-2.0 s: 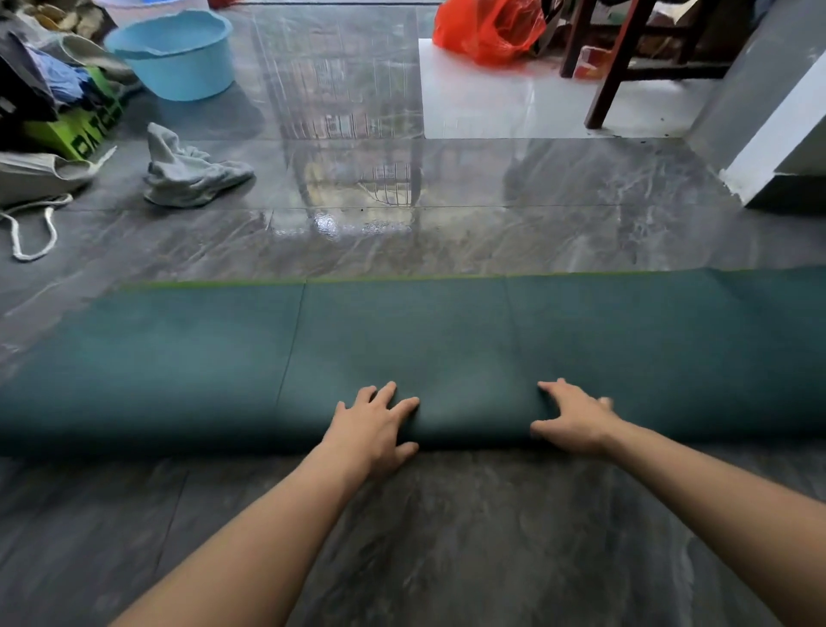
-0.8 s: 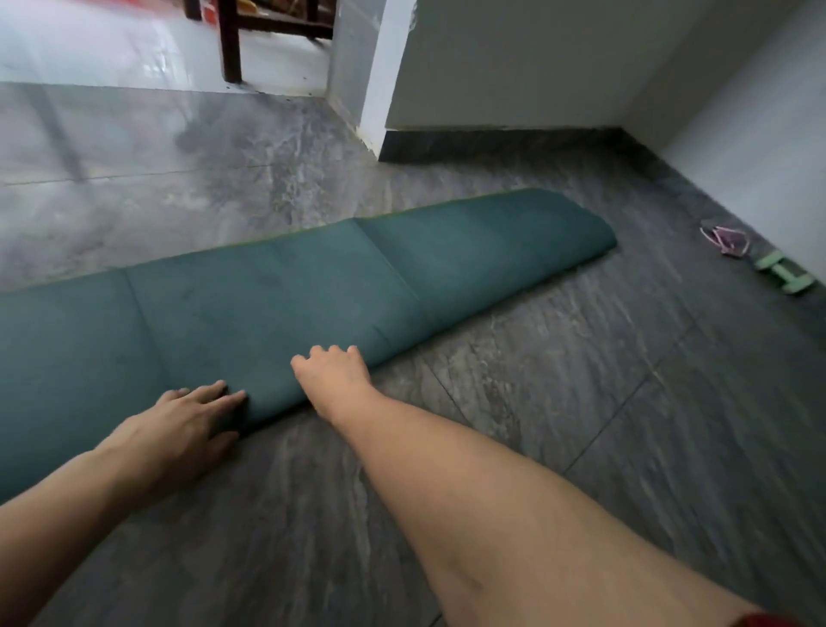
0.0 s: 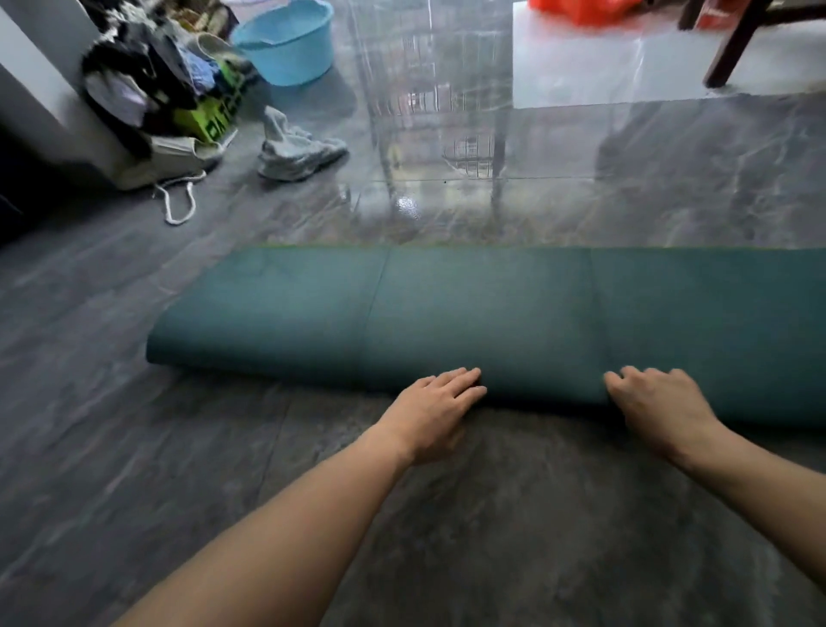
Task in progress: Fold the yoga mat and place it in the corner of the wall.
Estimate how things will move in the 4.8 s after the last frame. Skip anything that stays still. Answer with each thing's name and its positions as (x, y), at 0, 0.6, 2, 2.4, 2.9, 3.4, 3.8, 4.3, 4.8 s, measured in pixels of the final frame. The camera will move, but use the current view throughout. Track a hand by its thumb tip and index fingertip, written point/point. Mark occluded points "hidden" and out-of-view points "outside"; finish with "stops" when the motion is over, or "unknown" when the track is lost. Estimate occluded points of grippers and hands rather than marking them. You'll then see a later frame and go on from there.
dark green yoga mat: (529, 326) (569, 378) (434, 400) (448, 403) (692, 393) (711, 389) (689, 393) (703, 399) (729, 392)
left hand: (457, 423)/(481, 386) (406, 440)/(430, 410) (138, 461)/(96, 479) (126, 367)/(75, 366) (561, 446)/(583, 405) (420, 448)/(424, 410) (403, 435)/(402, 403) (383, 406)/(364, 412) (375, 376)/(375, 364)
right hand: (640, 400)/(624, 393) (731, 534)/(721, 500) (394, 581)/(385, 511) (378, 501)/(369, 445) (569, 363)/(588, 384) (625, 431)/(637, 403) (565, 476)/(557, 460) (538, 515)/(558, 462) (534, 405)/(570, 385)

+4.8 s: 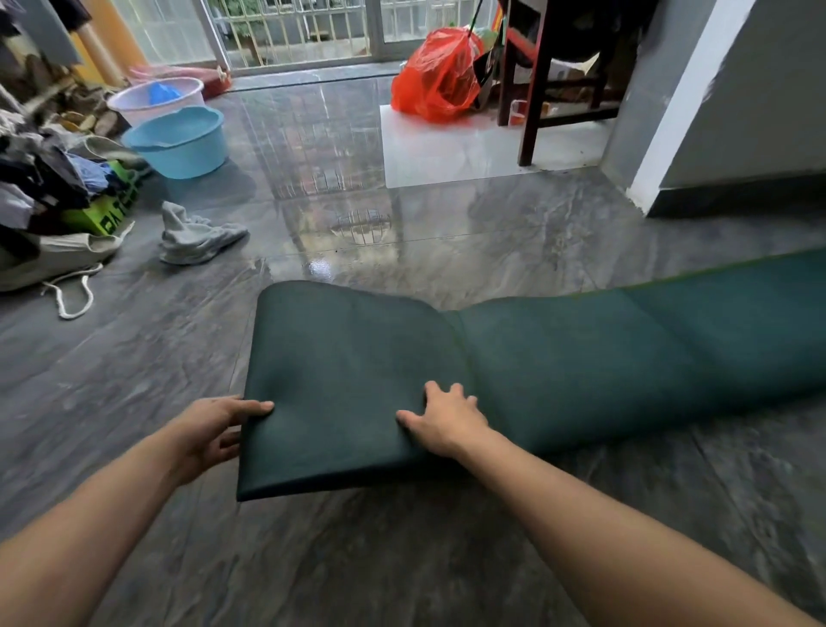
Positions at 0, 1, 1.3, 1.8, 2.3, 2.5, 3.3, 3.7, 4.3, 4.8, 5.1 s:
dark green yoga mat: (516, 375) (536, 382) (614, 368) (584, 381) (574, 378) (569, 370) (402, 365) (433, 360) (516, 336) (529, 355) (520, 353)
left hand: (275, 414)/(275, 406) (340, 314)/(322, 302) (558, 338)/(526, 338) (420, 434)/(424, 401) (425, 436)/(383, 440) (421, 405)/(382, 395) (194, 340)/(111, 291) (224, 310)/(158, 219) (530, 308)/(498, 277) (391, 477)/(374, 387) (400, 479)/(366, 402)
right hand: (400, 411)/(430, 394) (381, 337)/(377, 368) (514, 328)/(529, 356) (580, 422)/(582, 380) (525, 497)/(513, 418) (528, 473)/(513, 403) (289, 460)/(305, 413) (342, 418)/(323, 390) (567, 333)/(513, 349) (545, 382)/(559, 394) (554, 388)/(559, 381)

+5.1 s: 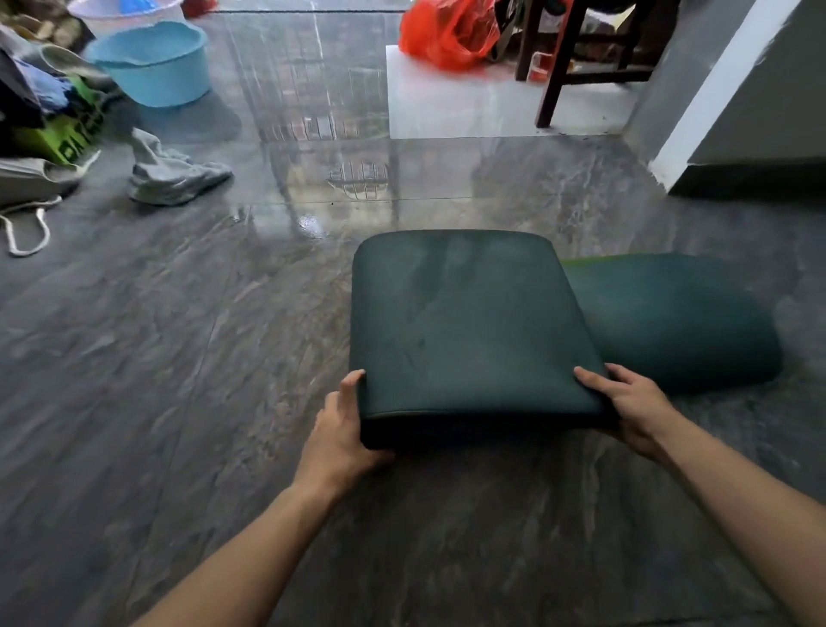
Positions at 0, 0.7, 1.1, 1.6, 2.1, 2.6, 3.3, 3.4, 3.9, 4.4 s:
dark green yoga mat: (542, 330) (532, 325) (533, 328) (550, 315) (478, 314) (621, 303) (599, 372) (600, 371) (626, 361) outside
left hand: (400, 459)/(365, 372) (364, 424)/(380, 368) (365, 414)/(356, 368) (402, 344)/(386, 347) (339, 229)/(307, 227) (745, 287)/(702, 265) (521, 377)/(469, 382) (527, 378)/(473, 386) (538, 356)/(497, 362) outside
right hand: (574, 370)/(577, 362) (564, 345)/(589, 349) (545, 364)/(557, 361) (546, 370)/(554, 366) (431, 355)/(421, 389) (788, 192)/(687, 279) (701, 415)/(734, 414) (705, 413)/(733, 412) (755, 414)/(756, 415) unknown

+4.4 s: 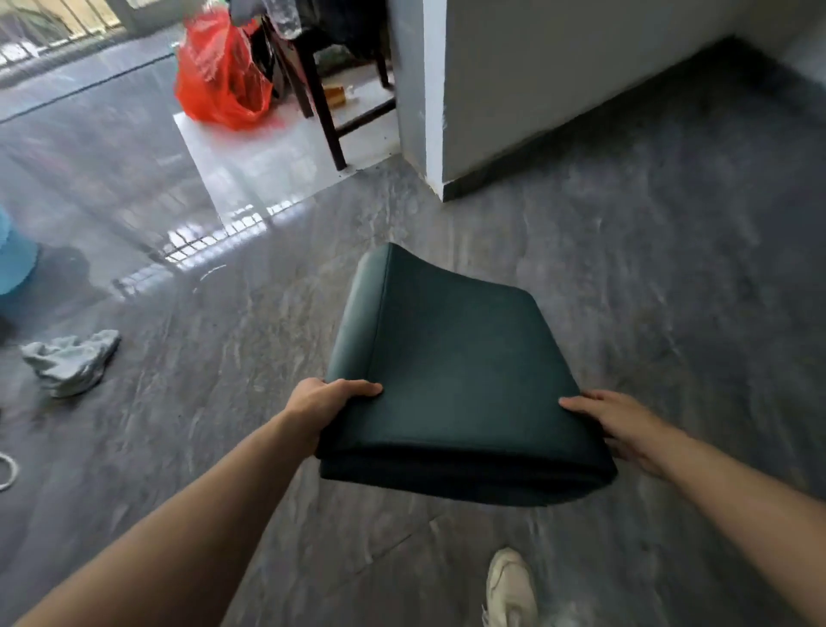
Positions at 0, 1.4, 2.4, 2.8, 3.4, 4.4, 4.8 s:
dark green yoga mat: (458, 381) outside outside outside outside (790, 13) (771, 34)
left hand: (385, 388)/(356, 400) outside outside outside outside (741, 41)/(746, 37) (713, 60)/(742, 57)
right hand: (557, 405)/(562, 404) outside outside outside outside (789, 54)/(795, 58) (743, 97)/(750, 83)

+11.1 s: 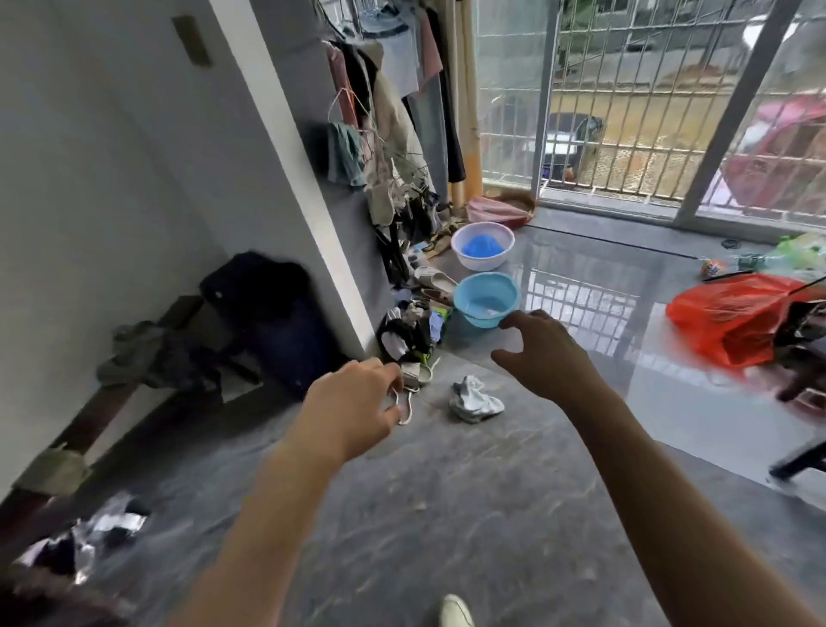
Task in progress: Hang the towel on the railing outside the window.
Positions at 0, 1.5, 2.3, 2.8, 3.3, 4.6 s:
light grey towel: (474, 401) (474, 401) (474, 401) (474, 398) (463, 356) (472, 164)
left hand: (407, 400)/(403, 382) (407, 248)/(413, 249) (442, 378)/(448, 373) (463, 391)/(467, 390) (463, 347)/(469, 342) (456, 78)/(459, 82)
right hand: (494, 351)/(498, 323) (463, 259)/(476, 253) (464, 384)/(473, 379) (471, 401)/(479, 396) (469, 360)/(479, 353) (472, 110)/(483, 109)

